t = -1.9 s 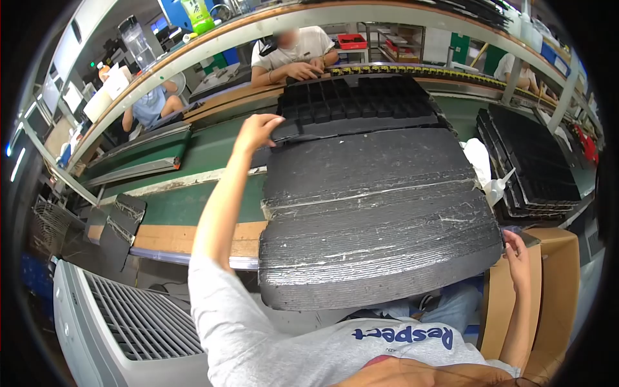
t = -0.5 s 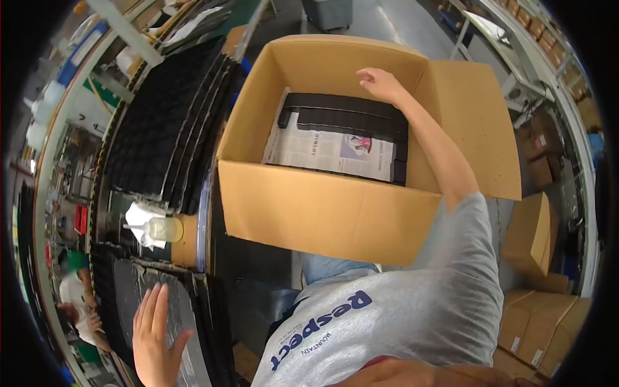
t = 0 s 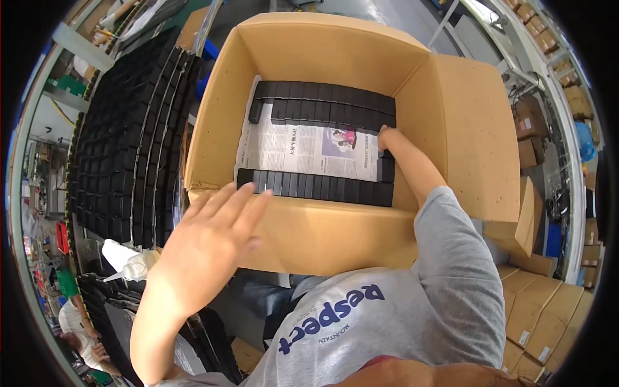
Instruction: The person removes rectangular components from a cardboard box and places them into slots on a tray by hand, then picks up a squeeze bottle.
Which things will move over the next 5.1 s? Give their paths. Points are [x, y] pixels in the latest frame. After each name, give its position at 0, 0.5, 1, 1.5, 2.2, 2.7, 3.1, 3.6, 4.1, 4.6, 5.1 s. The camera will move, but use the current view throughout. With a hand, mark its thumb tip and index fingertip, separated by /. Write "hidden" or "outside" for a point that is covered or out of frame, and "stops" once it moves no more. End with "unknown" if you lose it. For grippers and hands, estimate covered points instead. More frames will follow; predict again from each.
small bunch of black rectangular components: [387, 155] [380, 144] [304, 142] [284, 154] [291, 153] [260, 170] [218, 258] [198, 323] outside outside outside
left hand: [248, 237]/[257, 193] [266, 175]/[276, 141] [261, 206]/[251, 169] [273, 223]/[265, 201] [272, 219]/[262, 198] [275, 225]/[256, 206] [285, 231]/[263, 224] [310, 287]/[290, 272] outside outside outside
right hand: [385, 154]/[387, 143] [375, 150]/[383, 134] [313, 152]/[314, 135] [379, 174]/[383, 154] [313, 150]/[329, 132] [294, 146]/[298, 122] [266, 191]/[264, 146] [217, 307]/[196, 245] outside outside outside

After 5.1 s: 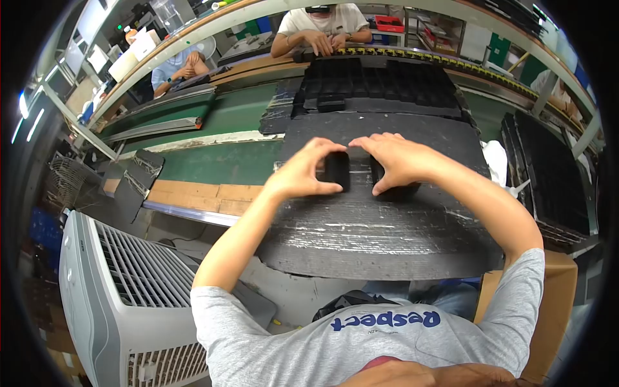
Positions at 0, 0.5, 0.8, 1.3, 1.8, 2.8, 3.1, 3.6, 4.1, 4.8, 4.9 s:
small bunch of black rectangular components: [389, 180] [404, 173] [404, 173] [380, 137] [353, 120] hidden hidden hidden hidden hidden hidden
long row of black rectangular components: [539, 317] [539, 317] [539, 317] [539, 317] [539, 317] [539, 317] [539, 317] [523, 315] [515, 316] [554, 312] [566, 307]
black rectangular component pair: hidden hidden hidden hidden hidden hidden hidden hidden [521, 349] [509, 356] [509, 356]
black rectangular component: [336, 171] [290, 122] [308, 122] stops
left hand: [335, 189]/[342, 150] [296, 137]/[301, 113] [303, 134]/[297, 102] [368, 152]/[377, 115] [335, 133]/[338, 110] [555, 307]/[563, 307] [551, 307]/[555, 307] [522, 295]/[529, 294] [511, 298]/[524, 299] [554, 295]/[566, 295] [565, 289]/[578, 288]
right hand: [378, 189]/[358, 147] [332, 137]/[331, 120] [377, 153]/[360, 114] [394, 158]/[383, 119] [369, 137]/[365, 116] [517, 331]/[532, 319] [509, 343]/[525, 331] [510, 342]/[524, 329] [505, 340]/[519, 324] [545, 332]/[561, 317] [558, 322]/[573, 310]

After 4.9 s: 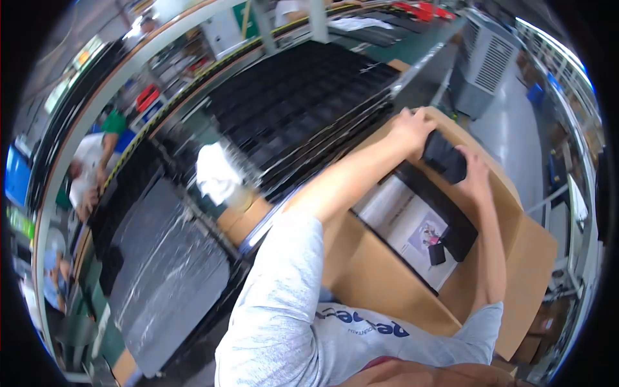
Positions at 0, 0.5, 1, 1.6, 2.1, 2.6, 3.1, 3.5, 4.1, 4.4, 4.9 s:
long row of black rectangular components: [445, 157] [160, 180] [141, 247] [135, 258] [156, 236] [150, 245] [179, 218] [179, 218] [179, 218] [179, 218] [157, 222]
left hand: [411, 154]/[433, 130] [141, 220]/[124, 175] [140, 283]/[121, 252] [127, 279]/[110, 253] [126, 261]/[117, 244] [139, 270]/[123, 245] [134, 234]/[124, 217] [133, 248]/[120, 226] [118, 228]/[105, 206] [149, 207]/[143, 194] [142, 244]/[129, 216]
right hand: [452, 179]/[457, 149] [215, 171]/[162, 153] [167, 227]/[136, 219] [127, 272]/[105, 253] [139, 236]/[128, 225] [142, 263]/[117, 241] [148, 207]/[141, 198] [140, 229]/[130, 209] [125, 208]/[110, 188] [168, 191]/[160, 179] [155, 231]/[133, 209]

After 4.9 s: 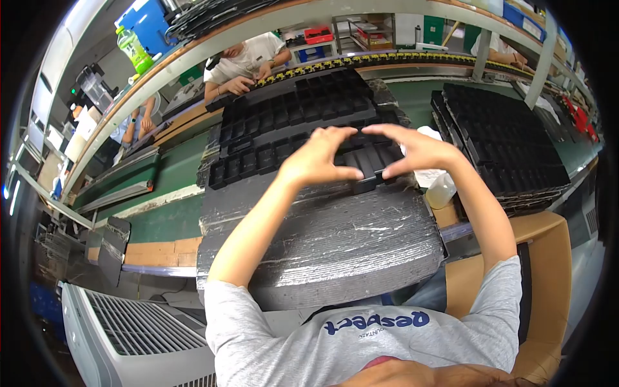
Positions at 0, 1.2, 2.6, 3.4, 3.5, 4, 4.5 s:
long row of black rectangular components: [372, 163] [365, 166] [310, 204] [258, 191] [258, 191] [254, 187] hidden
left hand: [354, 174]/[352, 135] [209, 223]/[195, 190] [280, 244]/[276, 207] [236, 217]/[225, 179] [236, 216]/[223, 177] [217, 217]/[197, 180] [212, 213]/[198, 182]
right hand: [389, 176]/[370, 133] [240, 217]/[227, 193] [320, 222]/[309, 197] [260, 204]/[254, 184] [259, 203]/[252, 184] [326, 233]/[315, 212] [484, 265]/[490, 240]

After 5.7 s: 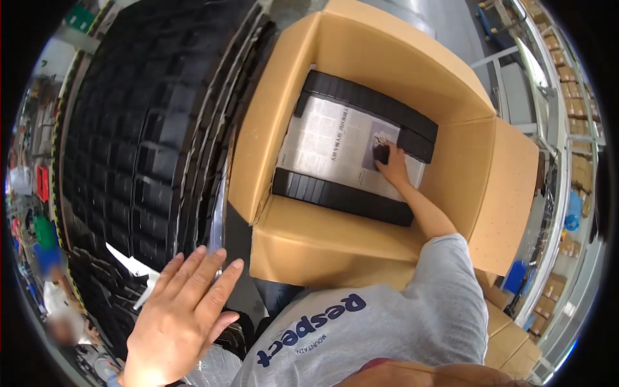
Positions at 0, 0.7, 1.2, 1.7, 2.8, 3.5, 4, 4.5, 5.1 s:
short row of black rectangular components: [416, 145] [416, 145] [416, 145] [412, 143] [366, 146] [228, 344] [187, 376] [180, 384] [181, 383]
black rectangular component pair: [381, 153] [435, 103] [395, 132] [394, 136] [352, 143] [210, 363] outside outside [168, 386]
left hand: [235, 314]/[237, 260] [434, 172]/[439, 149] [387, 141]/[384, 122] [391, 157]/[393, 128] [353, 160]/[359, 133] [241, 361]/[191, 343] [210, 385]/[176, 381] outside [188, 386]/[169, 386]
right hand: [380, 164]/[387, 145] [406, 178]/[416, 166] [411, 154]/[430, 150] [412, 151]/[430, 146] [377, 162]/[371, 136] [269, 348]/[196, 350] [200, 381]/[168, 374] outside [180, 382]/[162, 380]

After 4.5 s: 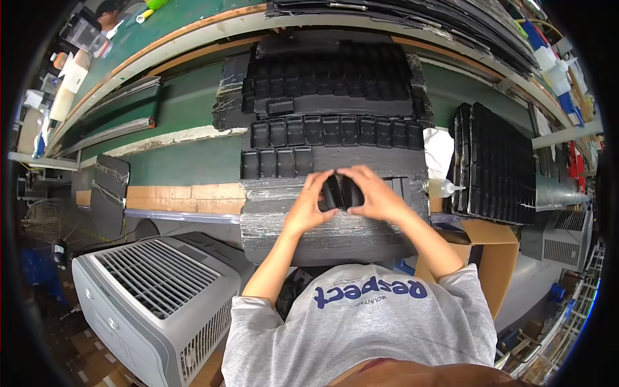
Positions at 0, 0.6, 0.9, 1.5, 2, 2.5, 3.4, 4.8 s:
short row of black rectangular components: [363, 192] [375, 197] [372, 200] [403, 207] [403, 207] [405, 197] [425, 206] [425, 206]
black rectangular component pair: [340, 193] [331, 163] [332, 161] hidden hidden hidden hidden hidden
left hand: [337, 216]/[334, 175] [324, 188]/[321, 159] [360, 220]/[367, 184] [366, 189]/[375, 159] [361, 185]/[362, 159] [390, 215]/[400, 177] [445, 182]/[449, 145] [394, 238]/[399, 222]
right hand: [354, 211]/[342, 175] [353, 187]/[351, 161] [378, 218]/[370, 181] [393, 188]/[390, 155] [387, 188]/[384, 158] [405, 215]/[401, 175] [500, 201]/[503, 160] [436, 233]/[436, 205]

